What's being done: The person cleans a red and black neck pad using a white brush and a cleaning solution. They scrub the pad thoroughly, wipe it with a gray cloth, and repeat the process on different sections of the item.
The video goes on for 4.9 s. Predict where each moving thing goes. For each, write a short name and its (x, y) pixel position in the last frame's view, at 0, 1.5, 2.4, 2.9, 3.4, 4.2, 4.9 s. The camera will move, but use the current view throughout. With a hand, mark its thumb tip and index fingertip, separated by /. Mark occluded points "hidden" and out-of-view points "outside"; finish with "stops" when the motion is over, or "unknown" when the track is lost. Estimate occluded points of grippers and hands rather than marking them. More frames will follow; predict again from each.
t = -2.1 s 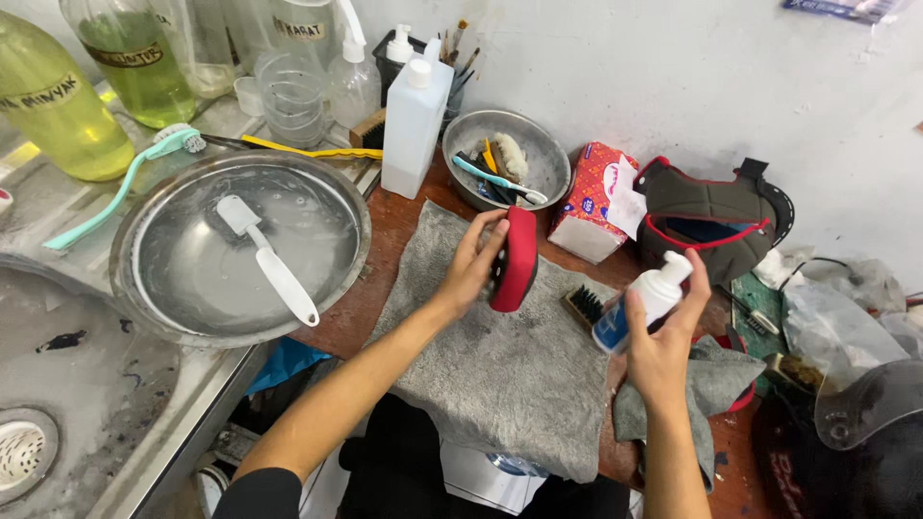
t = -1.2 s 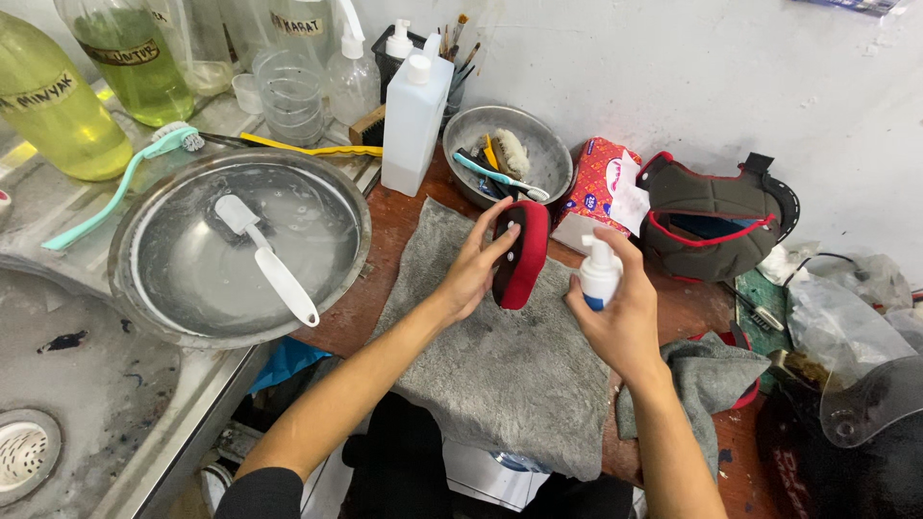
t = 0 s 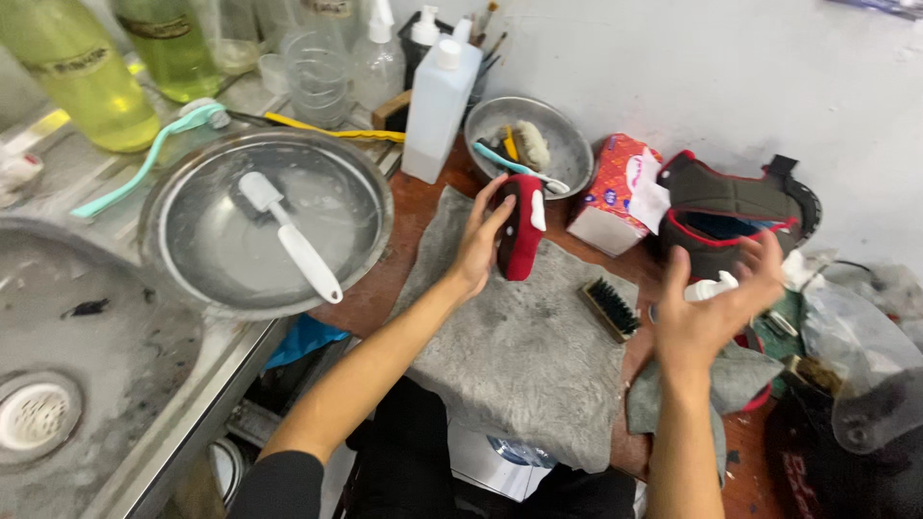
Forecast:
red and black neck pad: (521, 228) (514, 228) (524, 238) (523, 245) (521, 247) (528, 253) (536, 258)
white long-handled brush: (288, 235) (5, 362) (1, 367) (99, 384) (603, 262) (654, 230) (639, 231)
left hand: (511, 205)/(509, 183) (506, 207)/(504, 181) (519, 212)/(512, 182) (523, 217)/(520, 186) (522, 217)/(531, 198) (546, 229)/(552, 209) (558, 243)/(560, 218)
right hand: (684, 258)/(768, 240) (87, 415)/(45, 356) (106, 427)/(39, 372) (162, 421)/(111, 370) (580, 297)/(625, 238) (554, 287)/(564, 259) (565, 288)/(573, 261)

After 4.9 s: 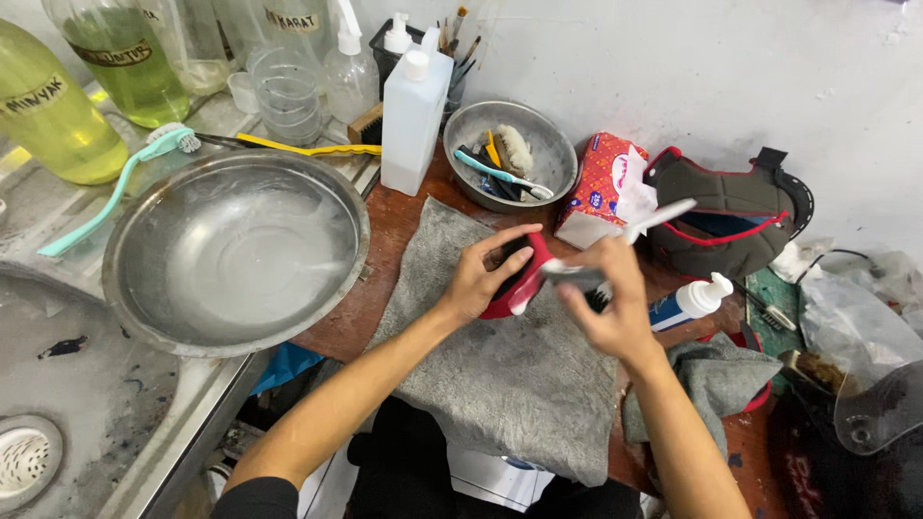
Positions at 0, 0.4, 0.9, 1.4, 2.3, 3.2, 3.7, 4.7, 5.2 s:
red and black neck pad: (516, 274) (513, 266) (521, 265) (521, 262) (505, 257) (512, 253) (513, 259) (505, 264) (507, 268)
white long-handled brush: (620, 242) (607, 250) (629, 247) (625, 249) (576, 251) (603, 243) (634, 234) (610, 233) (623, 237)
left hand: (538, 258)/(539, 231) (531, 251)/(533, 227) (534, 258)/(536, 232) (527, 251)/(530, 225) (502, 227)/(515, 213) (505, 238)/(513, 218) (506, 239)/(513, 219) (502, 232)/(518, 220) (506, 234)/(521, 221)
right hand: (546, 307)/(553, 277) (527, 319)/(539, 295) (548, 318)/(552, 287) (539, 318)/(547, 292) (508, 328)/(510, 301) (521, 307)/(528, 283) (532, 295)/(543, 271) (517, 301)/(522, 275) (528, 295)/(538, 270)

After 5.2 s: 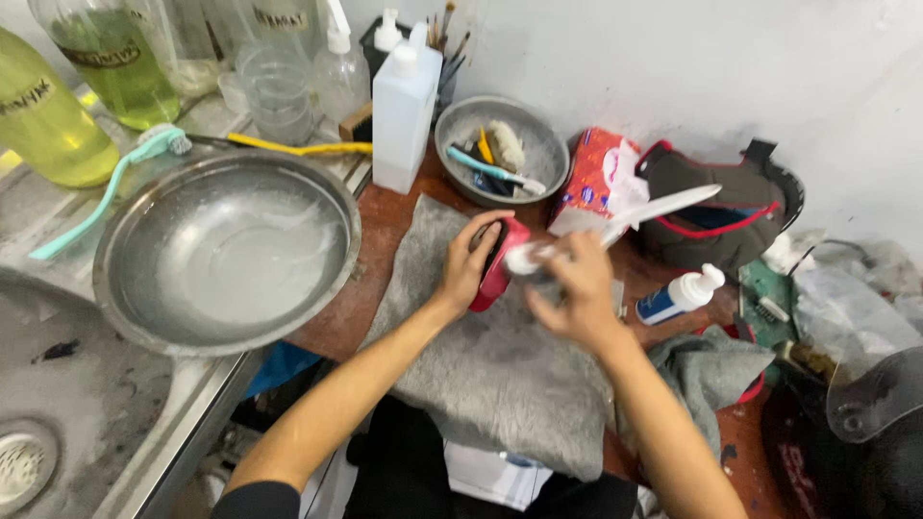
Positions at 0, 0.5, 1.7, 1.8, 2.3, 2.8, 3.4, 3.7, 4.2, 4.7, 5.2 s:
red and black neck pad: (499, 262) (501, 266) (504, 264) (501, 267) (493, 257) (472, 252) (478, 249) (500, 246) (537, 287) (546, 304) (551, 334)
white long-handled brush: (611, 229) (615, 233) (593, 240) (626, 227) (570, 238) (623, 242) (580, 294) stops
small gray wiping cloth: (702, 379) (702, 379) (702, 379) (702, 379) (702, 379) (702, 379) (702, 379) (746, 413) (630, 348) (671, 344) (578, 321)
left hand: (497, 228)/(512, 216) (504, 234)/(520, 221) (502, 241)/(511, 228) (502, 239)/(513, 228) (494, 234)/(515, 229) (476, 225)/(501, 213) (464, 219)/(485, 203) (490, 229)/(508, 201) (563, 321)/(569, 271) (539, 290)/(541, 252) (545, 313)/(551, 288)
right hand: (519, 289)/(528, 263) (535, 278)/(548, 256) (510, 321)/(518, 296) (524, 293)/(536, 266) (491, 317)/(492, 291) (533, 250)/(551, 232) (650, 376)/(688, 358) (797, 423)/(799, 420) (564, 308)/(589, 297) (723, 315)/(707, 301) (608, 250)/(587, 286)

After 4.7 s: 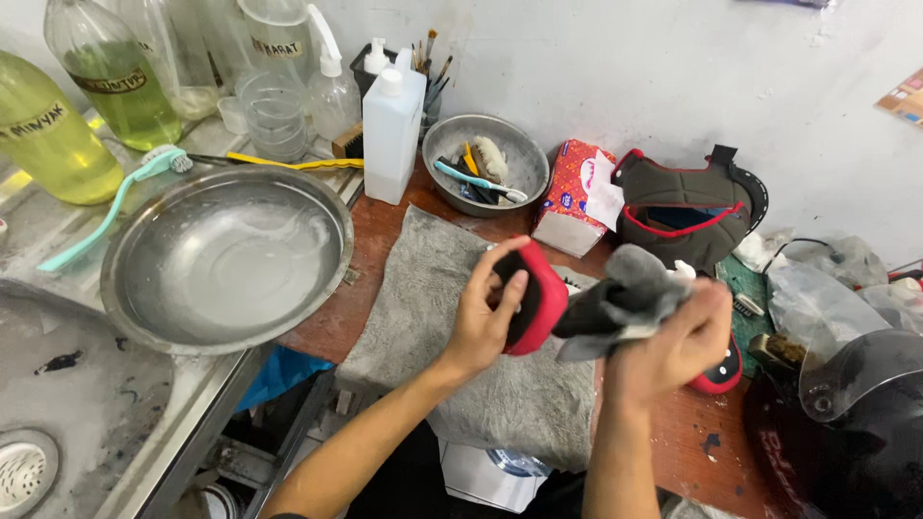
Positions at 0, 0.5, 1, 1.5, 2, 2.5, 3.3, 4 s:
red and black neck pad: (531, 297) (538, 328) (526, 349) (521, 379) (504, 301) (504, 240) (507, 248) (491, 240)
white foam pump bottle with blue label: (681, 271) (681, 271) (681, 271) (681, 271) (681, 271) (680, 275) (565, 247) (642, 272)
small gray wiping cloth: (623, 303) (549, 292) (553, 312) (546, 339) (683, 361) (636, 336) stops
left hand: (523, 283)/(525, 249) (532, 307)/(536, 285) (542, 316)/(534, 278) (533, 326)/(538, 298) (479, 265)/(513, 241) (496, 225)/(496, 193) (501, 238)/(501, 206) (485, 221)/(487, 200)
right hand: (689, 299)/(676, 288) (585, 244)/(568, 279) (573, 271)/(564, 281) (561, 310)/(564, 311) (714, 320)/(732, 320) (654, 271)/(697, 251) (553, 265)/(574, 219) (597, 271)/(629, 244)

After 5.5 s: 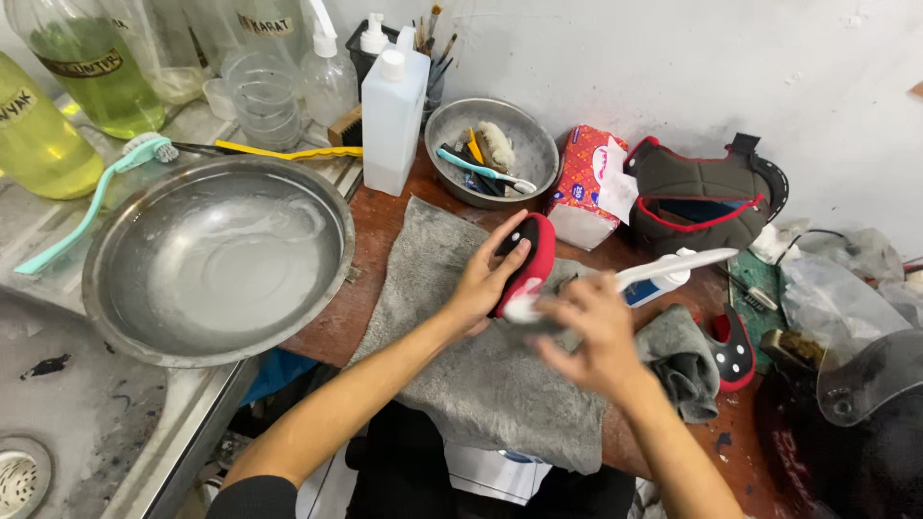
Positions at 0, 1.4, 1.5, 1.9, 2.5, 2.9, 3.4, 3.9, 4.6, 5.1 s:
red and black neck pad: (525, 262) (526, 258) (525, 264) (522, 259) (523, 258) (520, 258) (520, 257) (515, 260) (491, 236) (498, 230)
white long-handled brush: (620, 281) (624, 270) (652, 264) (627, 277) (611, 279) (624, 270) (598, 275) (642, 259) (587, 290) (570, 309)
small gray wiping cloth: (678, 360) (678, 360) (678, 360) (678, 360) (678, 360) (678, 360) (678, 360) (678, 360) (678, 360) (695, 376)
left hand: (527, 245)/(524, 211) (532, 259)/(517, 210) (534, 261)/(519, 211) (532, 259)/(520, 212) (522, 252)/(510, 209) (517, 249)/(514, 214) (514, 244)/(522, 221) (514, 240)/(525, 218) (481, 216)/(492, 189) (477, 213)/(489, 187)
right hand: (531, 342)/(533, 312) (532, 336)/(539, 318) (547, 318)/(554, 300) (538, 327)/(545, 310) (521, 342)/(525, 324) (536, 325)/(536, 306) (527, 333)/(523, 313) (542, 310)/(543, 287) (529, 298)/(538, 264) (734, 385)/(738, 380)

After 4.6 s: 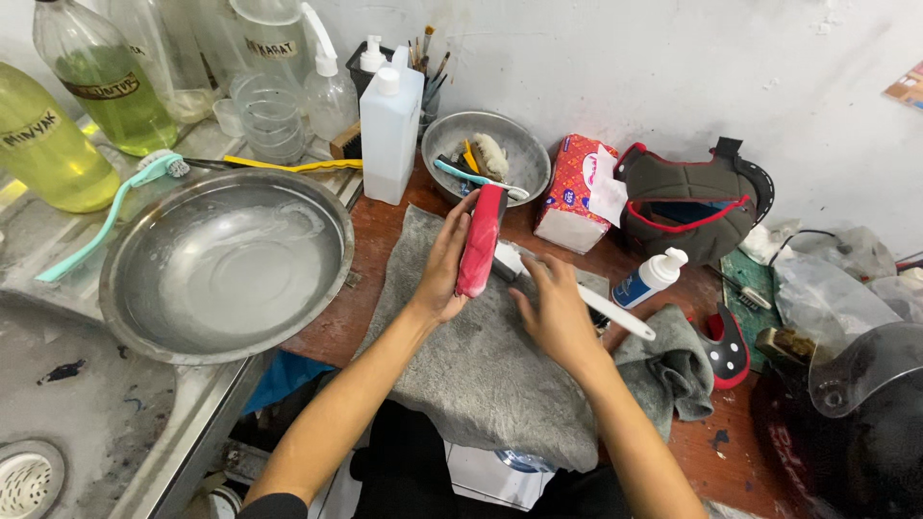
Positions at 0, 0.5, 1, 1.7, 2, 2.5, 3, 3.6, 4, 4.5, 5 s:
red and black neck pad: (480, 239) (487, 234) (548, 257) (513, 264) (530, 259) (480, 201) (488, 206) (499, 217) (521, 221) (555, 258) (569, 293)
white foam pump bottle with blue label: (649, 278) (649, 278) (649, 278) (649, 278) (649, 278) (649, 278) (741, 262) (658, 287) (676, 286) (597, 274) (613, 274)
small gray wiping cloth: (666, 365) (678, 369) (584, 303) (536, 367) (550, 337) (652, 355) stops
left hand: (469, 220)/(480, 195) (466, 218)/(478, 194) (556, 282)/(522, 233) (509, 265)/(484, 222) (529, 270)/(511, 228) (487, 211)/(459, 168) (503, 225)/(476, 178) (495, 215)/(481, 174) (519, 219)/(514, 175) (542, 253)/(563, 232) (552, 275)/(546, 280)
right hand: (519, 299)/(527, 266) (723, 381)/(728, 376) (531, 349)/(565, 325) (542, 380)/(553, 364) (514, 347)/(534, 330) (652, 326)/(689, 301) (714, 279)/(772, 258) (645, 287)/(683, 274) (644, 286)/(681, 258) (555, 281)/(579, 245) (579, 269)/(594, 254)

